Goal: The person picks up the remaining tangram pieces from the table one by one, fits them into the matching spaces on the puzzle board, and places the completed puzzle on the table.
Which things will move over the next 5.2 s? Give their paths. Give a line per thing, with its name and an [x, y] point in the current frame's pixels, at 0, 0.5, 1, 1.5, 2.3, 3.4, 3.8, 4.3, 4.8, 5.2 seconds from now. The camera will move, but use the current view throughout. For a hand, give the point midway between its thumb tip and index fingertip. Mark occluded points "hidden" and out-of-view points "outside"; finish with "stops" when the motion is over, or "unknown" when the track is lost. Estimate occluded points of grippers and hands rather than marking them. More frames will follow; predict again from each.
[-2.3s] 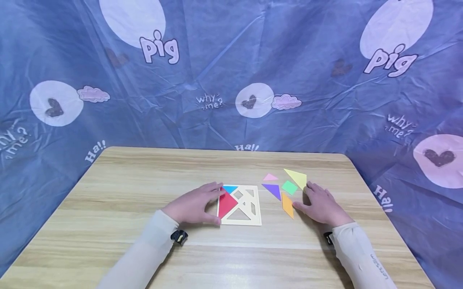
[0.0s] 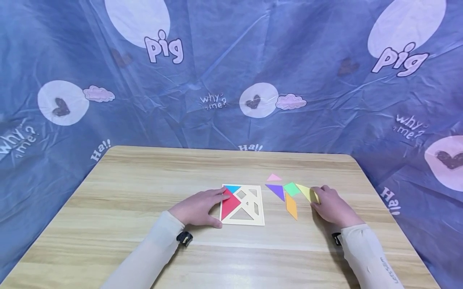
large yellow triangle tangram piece: [307, 192] [308, 194] [308, 195] [309, 196] [311, 199] [312, 200] [315, 200] [316, 197] [299, 188] [286, 186]
right hand: [319, 198] [322, 202] [321, 204] [322, 203] [322, 206] [323, 207] [328, 197] [329, 194] [309, 183] [297, 180]

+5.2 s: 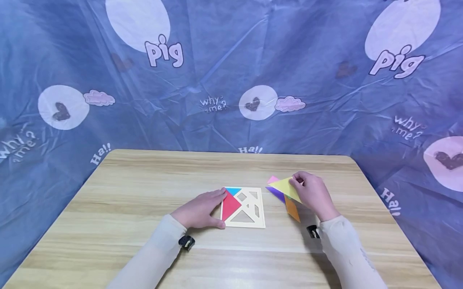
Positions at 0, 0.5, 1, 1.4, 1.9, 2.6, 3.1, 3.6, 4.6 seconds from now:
large yellow triangle tangram piece: [287, 188] [273, 189] [259, 197] [250, 209] [246, 214] [243, 216] stops
right hand: [297, 182] [283, 181] [267, 189] [256, 201] [251, 209] [249, 210] [250, 211] stops

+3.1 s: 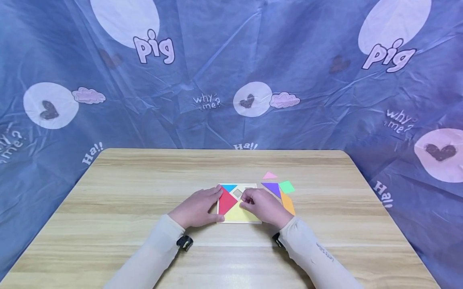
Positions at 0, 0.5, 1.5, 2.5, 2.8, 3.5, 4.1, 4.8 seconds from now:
right hand: [246, 209] [245, 213] [246, 211] [247, 213] [247, 211] [272, 198] [292, 208] [292, 205]

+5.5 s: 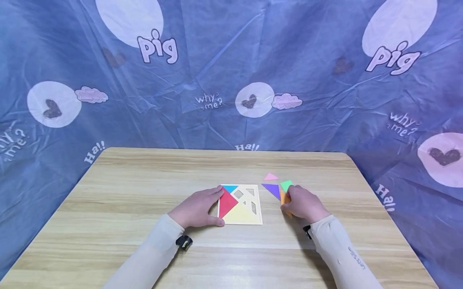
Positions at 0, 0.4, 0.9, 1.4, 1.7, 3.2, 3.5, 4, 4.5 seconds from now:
orange parallelogram tangram piece: [284, 201] [284, 204] [286, 206] [280, 200] [277, 195] [273, 181] [276, 182] [265, 190] [257, 200]
right hand: [292, 207] [291, 210] [292, 205] [286, 198] [284, 192] [281, 180] [284, 180] [272, 188] [262, 195]

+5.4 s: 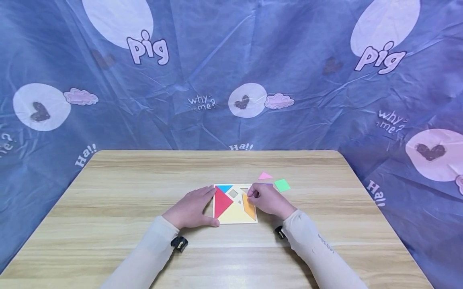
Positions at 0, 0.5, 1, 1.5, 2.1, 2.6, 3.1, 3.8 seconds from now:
right hand: [254, 202] [252, 199] [254, 207] [253, 207] [252, 209] [253, 207] [272, 187] [284, 188]

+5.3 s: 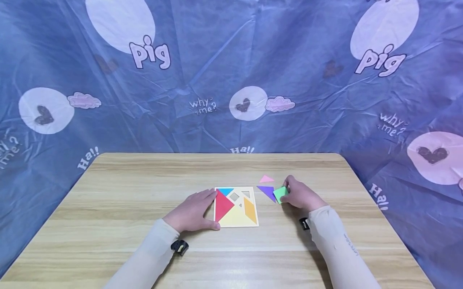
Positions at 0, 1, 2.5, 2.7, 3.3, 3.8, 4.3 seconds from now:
green square tangram piece: [281, 194] [282, 192] [270, 183] [269, 185] [261, 189] [253, 192] [238, 194]
right hand: [288, 196] [289, 188] [280, 182] [278, 183] [271, 188] [262, 191] [247, 193]

